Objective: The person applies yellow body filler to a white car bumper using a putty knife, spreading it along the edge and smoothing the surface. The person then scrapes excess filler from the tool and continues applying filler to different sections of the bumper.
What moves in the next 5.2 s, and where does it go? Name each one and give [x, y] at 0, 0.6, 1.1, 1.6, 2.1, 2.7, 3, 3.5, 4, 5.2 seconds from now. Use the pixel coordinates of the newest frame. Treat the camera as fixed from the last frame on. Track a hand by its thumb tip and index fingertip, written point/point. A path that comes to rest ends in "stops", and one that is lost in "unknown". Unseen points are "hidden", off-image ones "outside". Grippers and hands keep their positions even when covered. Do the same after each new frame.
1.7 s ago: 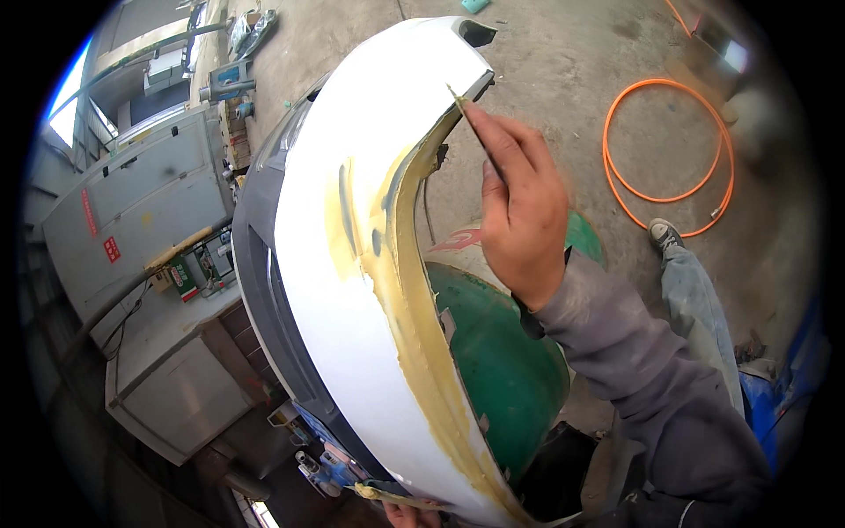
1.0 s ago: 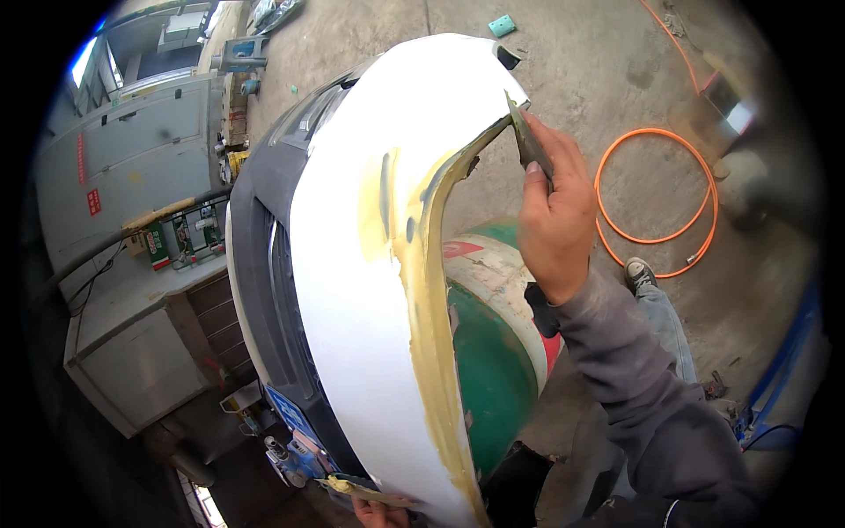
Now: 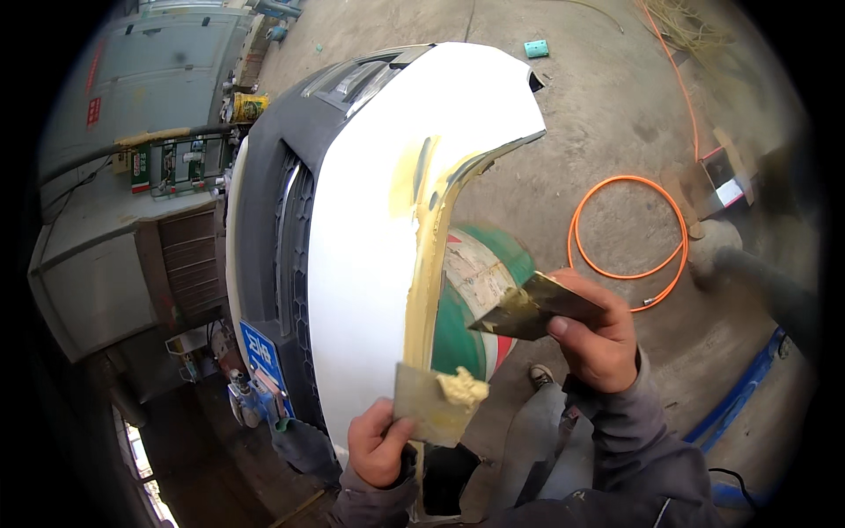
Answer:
dark metal putty scraper: [533, 309] [540, 200] [468, 247] [528, 347] [537, 161] [445, 265] [482, 387] [505, 252] [426, 308] outside
metal palette plate with yellow filler: [436, 404] [331, 388] [334, 399] [446, 380] [342, 411] [340, 430] [448, 421] [379, 436] [339, 453] [414, 494]
left hand: [401, 415]/[405, 407] [331, 406]/[322, 380] [332, 410]/[324, 385] [418, 401]/[422, 398] [342, 424]/[330, 398] [341, 437]/[333, 414] [417, 435]/[421, 430] [373, 446]/[365, 419] [341, 463]/[328, 441] [400, 499]/[404, 488]
right hand: [549, 333]/[528, 298] [548, 228]/[534, 186] [488, 264]/[458, 226] [541, 359]/[512, 333] [567, 192]/[534, 151] [492, 303]/[436, 275] [510, 397]/[459, 382] [535, 281]/[487, 251] [472, 337]/[420, 317] outside

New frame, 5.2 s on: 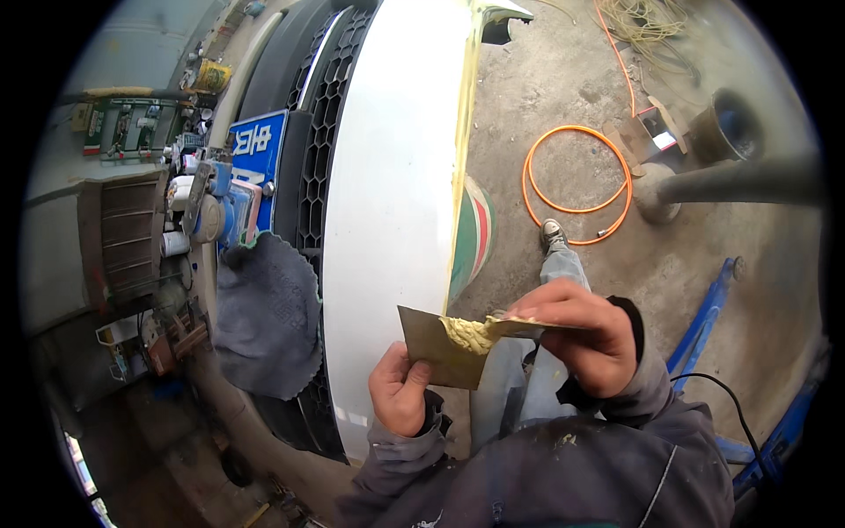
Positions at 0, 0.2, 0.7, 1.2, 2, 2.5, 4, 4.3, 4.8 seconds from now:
dark metal putty scraper: [531, 327] [515, 317] [571, 209] [522, 49] [561, 182] [490, 87] [490, 32] [475, 179] [565, 339]
metal palette plate with yellow filler: [445, 348] [427, 322] [489, 269] [350, 246] [465, 232] [382, 291] [382, 371] [400, 368] [456, 353]
left hand: [425, 361]/[427, 344] [416, 340]/[416, 319] [471, 274]/[471, 271] [356, 254]/[347, 230] [461, 239]/[442, 215] [388, 301]/[377, 272] [379, 391]/[371, 362] [398, 391]/[388, 361] [434, 375]/[438, 354]
right hand: [552, 335]/[520, 311] [549, 319]/[514, 296] [592, 233]/[569, 184] [533, 72]/[521, 42] [568, 192]/[546, 150] [508, 113]/[491, 79] [517, 50]/[482, 38] [507, 185]/[467, 173] [565, 341]/[515, 324]

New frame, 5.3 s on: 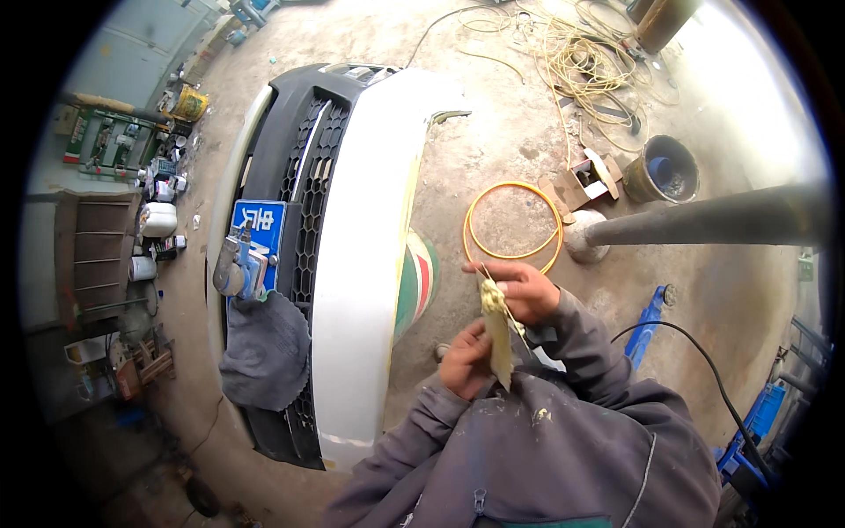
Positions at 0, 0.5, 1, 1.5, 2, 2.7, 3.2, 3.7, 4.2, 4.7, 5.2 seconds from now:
dark metal putty scraper: [503, 304] [590, 170] [604, 255] [644, 282] [633, 332] [427, 184] [448, 245] [415, 265] [481, 325] [479, 351] [401, 317]
metal palette plate with yellow filler: [498, 337] [489, 260] [541, 226] [607, 296] [466, 271] [324, 352] [366, 319] [354, 375] [432, 383] [424, 436] [387, 465]
left hand: [489, 337]/[502, 319] [480, 282]/[479, 243] [536, 249]/[540, 230] [574, 323]/[585, 297] [463, 285]/[464, 255] [326, 361]/[317, 346] [362, 332]/[357, 311] [354, 383]/[351, 364] [428, 380]/[435, 375] [417, 437]/[423, 440] [382, 472]/[389, 470]
right hand: [504, 287]/[469, 269] [618, 182]/[601, 146] [616, 266]/[604, 234] [653, 280]/[651, 262] [637, 328]/[644, 322] [431, 205]/[404, 190] [460, 249]/[432, 243] [435, 277]/[407, 261] [479, 320]/[462, 308] [484, 338]/[481, 326] [410, 326]/[385, 314]

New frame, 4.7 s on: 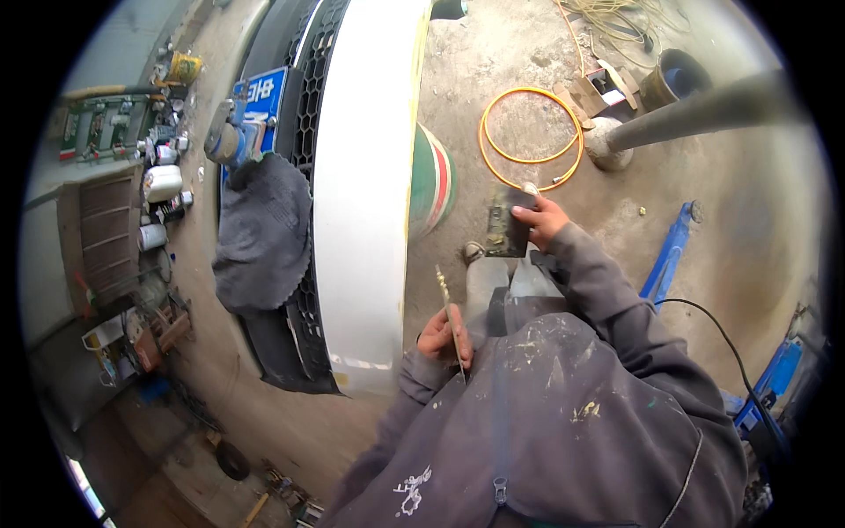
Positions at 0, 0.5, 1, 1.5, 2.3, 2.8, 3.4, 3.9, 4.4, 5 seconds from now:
dark metal putty scraper: [508, 222] [416, 174] [418, 204] [428, 160] [423, 262] [417, 243] [419, 181] [444, 284] [414, 164] [497, 181]
metal palette plate with yellow filler: [452, 321] [407, 369] [419, 369] [416, 357] [404, 361] [392, 356] [387, 365] [413, 323] [374, 350] [335, 365]
left hand: [444, 321]/[451, 326] [402, 377]/[410, 375] [416, 373]/[419, 371] [411, 363]/[417, 361] [398, 364]/[404, 363] [388, 359]/[392, 356] [385, 372]/[383, 352] [406, 333]/[400, 310] [372, 359]/[358, 334] [336, 376]/[329, 357]
right hand: [514, 204]/[508, 194] [427, 184]/[397, 171] [443, 209]/[409, 193] [440, 175]/[411, 160] [444, 271]/[414, 257] [429, 272]/[401, 255] [437, 212]/[406, 192] [463, 281]/[438, 266] [433, 194]/[406, 167] [502, 171]/[497, 161]

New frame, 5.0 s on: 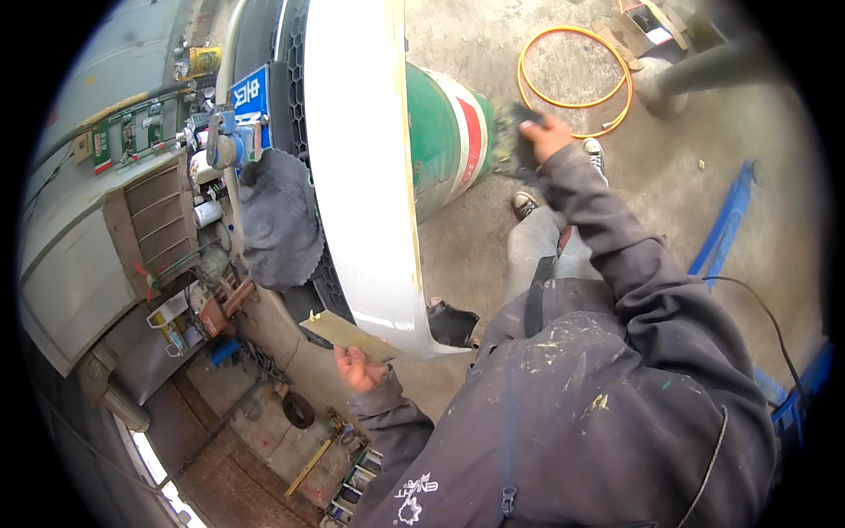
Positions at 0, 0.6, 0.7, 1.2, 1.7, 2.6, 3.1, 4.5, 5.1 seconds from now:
dark metal putty scraper: [515, 139] [484, 250] [465, 226] [428, 250] [452, 303] [443, 279] [438, 320] [421, 168] [419, 250]
metal palette plate with yellow filler: [350, 338] [356, 350] [359, 358] [360, 344] [405, 335] [364, 357] [375, 361] [399, 369] [387, 365]
left hand: [351, 348]/[345, 330] [356, 360]/[357, 350] [356, 367]/[357, 356] [362, 352]/[360, 340] [398, 339]/[396, 320] [366, 366]/[359, 346] [377, 368]/[370, 349] [397, 373]/[394, 361] [386, 370]/[386, 359]
right hand: [518, 127]/[514, 116] [483, 240]/[472, 225] [470, 222]/[456, 205] [442, 262]/[423, 249] [462, 313]/[442, 302] [463, 290]/[438, 280] [458, 324]/[431, 317] [453, 193]/[421, 180] [449, 248]/[420, 243]

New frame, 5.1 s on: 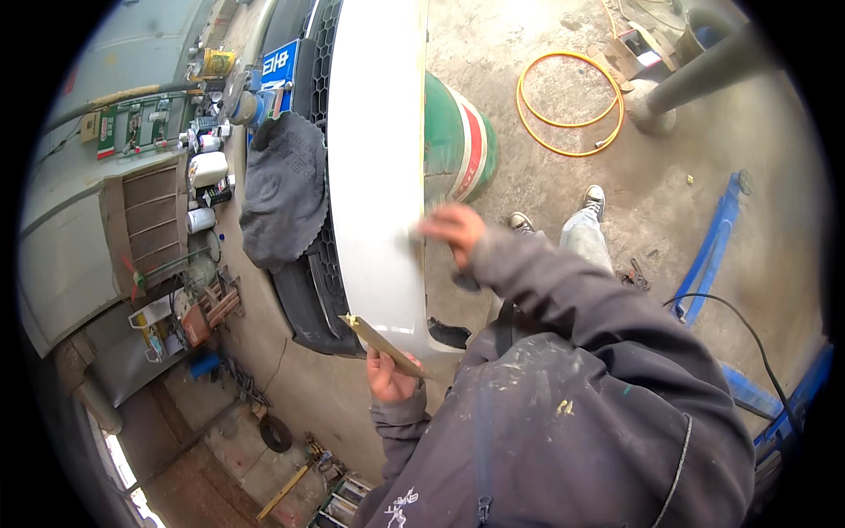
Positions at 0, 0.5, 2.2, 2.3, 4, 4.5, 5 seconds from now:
dark metal putty scraper: [425, 223] [437, 206] [440, 123] [423, 128] [680, 16] outside outside
metal palette plate with yellow filler: [384, 346] [387, 344] [428, 297] [427, 298] [716, 77] outside outside
left hand: [383, 352]/[384, 338] [384, 351]/[381, 334] [425, 307]/[417, 280] [425, 310]/[416, 283] [697, 63]/[706, 71] outside outside
right hand: [455, 224]/[427, 214] [462, 216]/[433, 201] [457, 145]/[431, 126] [451, 148]/[421, 127] [676, 13]/[640, 8] outside outside

